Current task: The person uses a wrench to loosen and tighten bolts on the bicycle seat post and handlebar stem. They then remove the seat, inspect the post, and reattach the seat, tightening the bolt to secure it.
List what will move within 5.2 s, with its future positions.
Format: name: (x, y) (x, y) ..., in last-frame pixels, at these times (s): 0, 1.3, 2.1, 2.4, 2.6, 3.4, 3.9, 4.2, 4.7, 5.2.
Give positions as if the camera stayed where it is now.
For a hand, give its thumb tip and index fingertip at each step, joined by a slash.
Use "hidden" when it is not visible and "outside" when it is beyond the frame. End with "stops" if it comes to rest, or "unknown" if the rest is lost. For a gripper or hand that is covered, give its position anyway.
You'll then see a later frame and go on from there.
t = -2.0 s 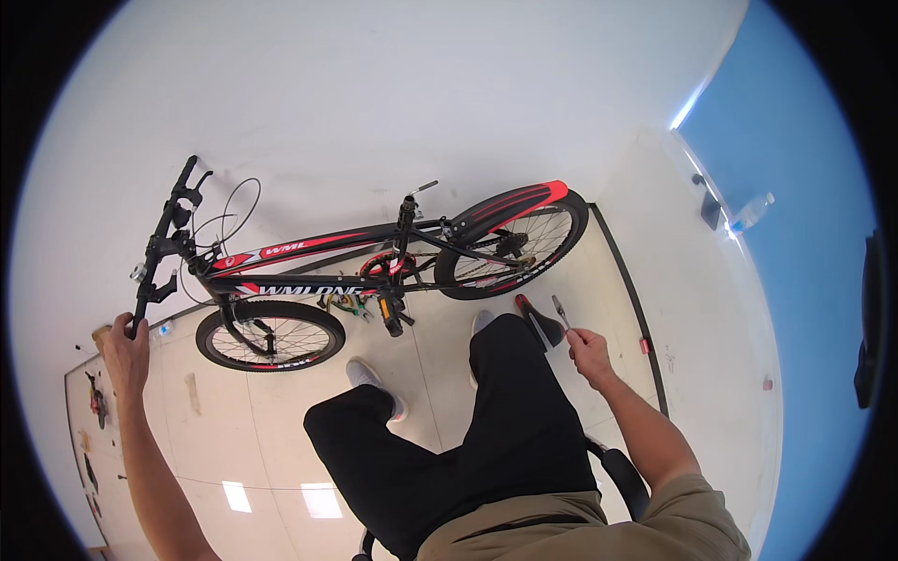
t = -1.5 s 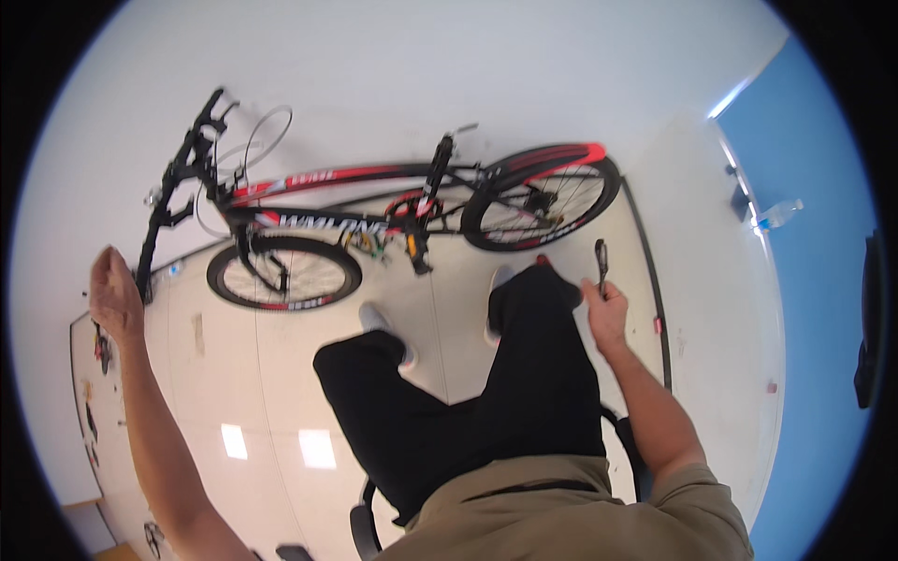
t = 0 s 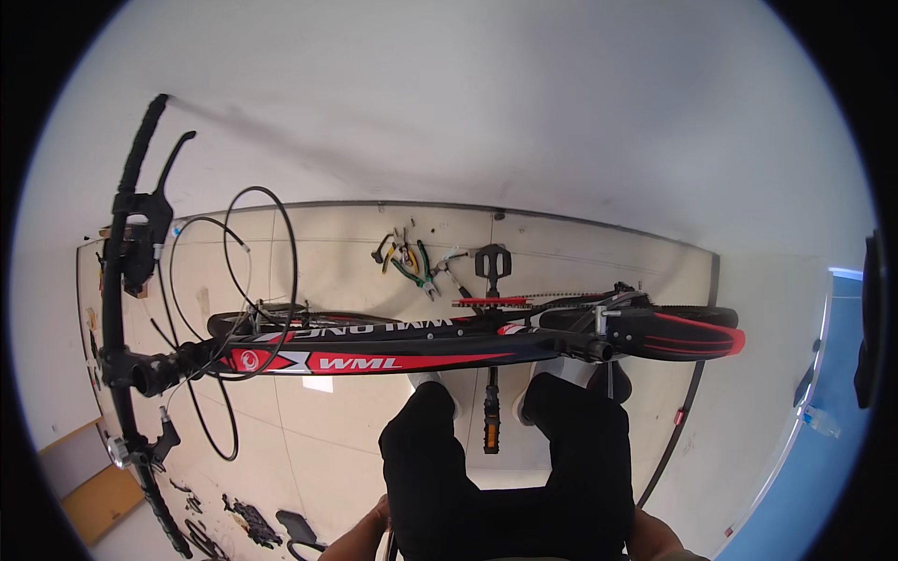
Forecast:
adjustable steel wrench: hidden (636, 473) (715, 478) (707, 481) (702, 472) (680, 470) (636, 337) (628, 304) (611, 302) (600, 305)
silver quick-release seat clamp lever: (609, 376) (609, 376) (609, 376) (609, 376) (609, 376) (609, 376) (609, 376) (643, 334) (621, 319) (611, 312)
left hand: (419, 487)/(422, 481) (321, 387)/(310, 370) (475, 458)/(472, 440) (489, 456)/(484, 436) (471, 445)/(467, 428) (510, 352)/(506, 315) (542, 338)/(490, 308) (536, 342)/(482, 323) stops
right hand: (597, 465)/(591, 476) (626, 483)/(621, 483) (700, 488)/(697, 482) (715, 480)/(706, 470) (712, 470)/(703, 462) (677, 465)/(671, 470) (639, 309)/(626, 319) (617, 287)/(606, 293) (602, 280)/(595, 283) (591, 276)/(588, 291)

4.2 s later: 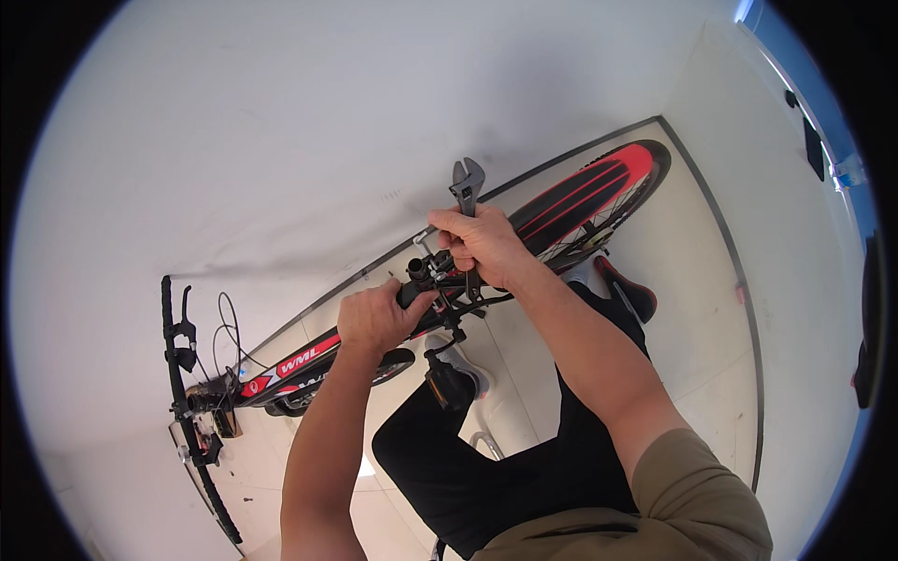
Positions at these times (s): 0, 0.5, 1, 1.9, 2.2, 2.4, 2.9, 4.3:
adjustable steel wrench: (469, 217) (473, 227) (472, 236) (449, 227) (426, 235) (420, 241) (406, 246) (432, 197)
left hand: (435, 296)/(392, 306) (431, 300)/(390, 308) (432, 297)/(389, 306) (433, 297)/(393, 305) (434, 298)/(391, 305) (434, 299)/(391, 308) (439, 294)/(396, 302) (460, 290)/(426, 291)
right hand: (435, 215)/(444, 224) (444, 218)/(447, 224) (441, 222)/(450, 233) (414, 212)/(428, 230) (378, 251)/(411, 249) (375, 262)/(406, 254) (396, 268)/(408, 262) (424, 200)/(432, 220)

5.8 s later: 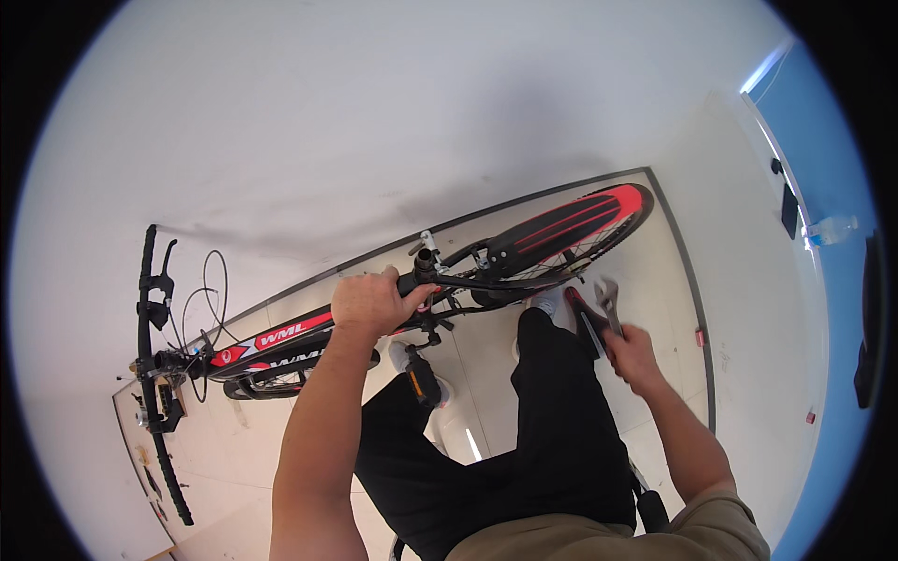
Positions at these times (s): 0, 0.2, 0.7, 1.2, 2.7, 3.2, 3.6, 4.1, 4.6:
adjustable steel wrench: (615, 321) (632, 384) (642, 336) (740, 361) (680, 325) (664, 334) (776, 330) (768, 334) (803, 284)
left hand: (430, 289)/(386, 297) (431, 289)/(386, 296) (436, 284)/(392, 284) (396, 280)/(360, 285) (423, 286)/(378, 287) (429, 285)/(381, 286) (407, 283)/(368, 286) (394, 284)/(357, 289) (388, 286)/(355, 289)
right hand: (608, 335)/(609, 347) (623, 390)/(624, 396) (619, 346)/(618, 357) (714, 361)/(710, 365) (683, 333)/(674, 335) (679, 346)/(668, 353) (747, 342)/(735, 346) (749, 339)/(737, 342) (788, 286)/(781, 282)

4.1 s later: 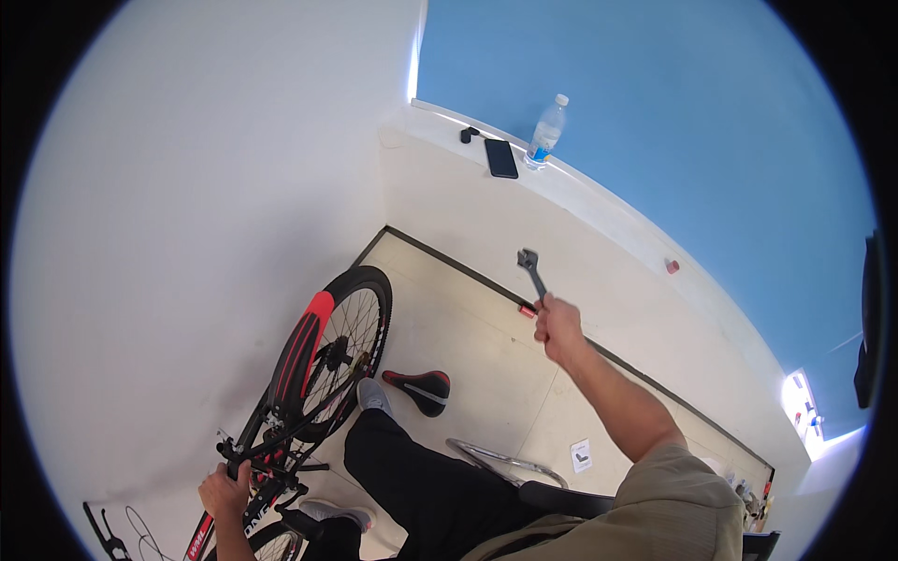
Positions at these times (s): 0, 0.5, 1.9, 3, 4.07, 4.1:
adjustable steel wrench: (539, 285) (562, 203) stops
left hand: (245, 464)/(227, 480) (243, 467)/(226, 481) (255, 456)/(235, 476) (270, 529)/(264, 531) (275, 551)/(280, 553) (275, 550)/(279, 553)
right hand: (548, 291)/(538, 304) (564, 211)/(554, 214) (529, 396)/(535, 409) (376, 393)/(371, 387) (368, 419)/(362, 416) (368, 419)/(362, 418)

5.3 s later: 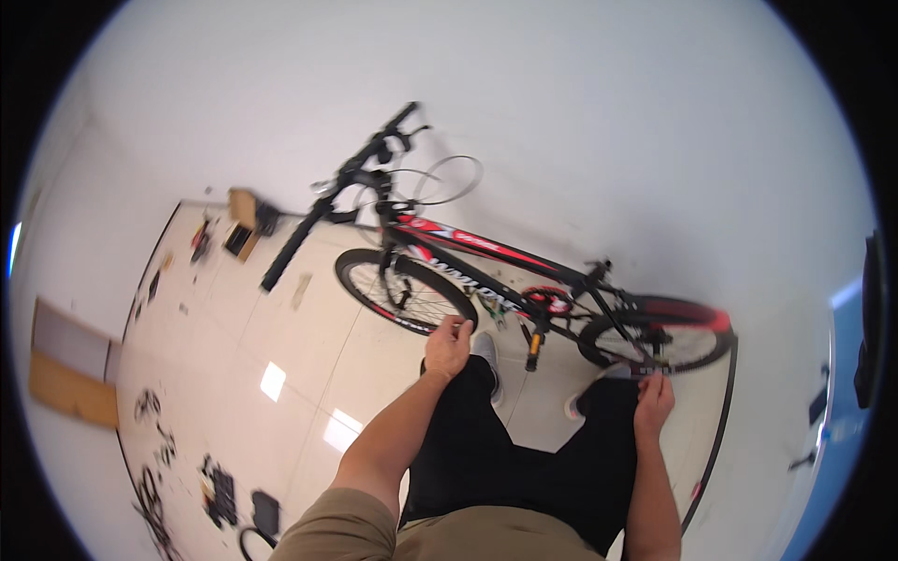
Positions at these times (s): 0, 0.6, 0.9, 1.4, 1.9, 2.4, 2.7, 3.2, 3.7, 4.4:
left hand: (470, 323)/(462, 326) (411, 302)/(433, 311) (476, 348)/(468, 337) (489, 351)/(480, 342) (489, 354)/(480, 342) (325, 253)/(315, 230) (307, 255)/(289, 235) (307, 263)/(293, 240) (306, 267)/(293, 241) (301, 264)/(290, 248)
right hand: (657, 373)/(644, 382) (663, 366)/(651, 380) (663, 366)/(651, 379) (580, 384)/(572, 391) (581, 387)/(577, 391) (578, 388)/(571, 391) (575, 389)/(566, 392) (576, 388)/(567, 392) (565, 393)/(562, 392) (509, 355)/(528, 348)

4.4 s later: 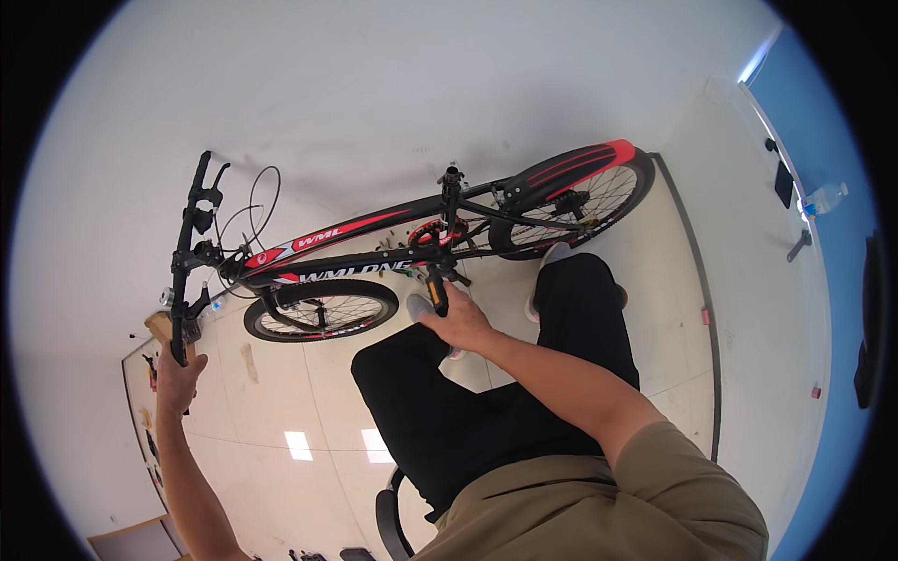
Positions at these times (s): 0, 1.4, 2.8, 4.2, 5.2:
black pedal with orange reflector: (438, 293) (437, 295) (432, 299) (430, 301) (459, 289)
right hand: (427, 311)/(444, 290) (438, 303)/(453, 284) (426, 326)/(427, 312) (426, 322)/(429, 308) (455, 308)/(460, 291)

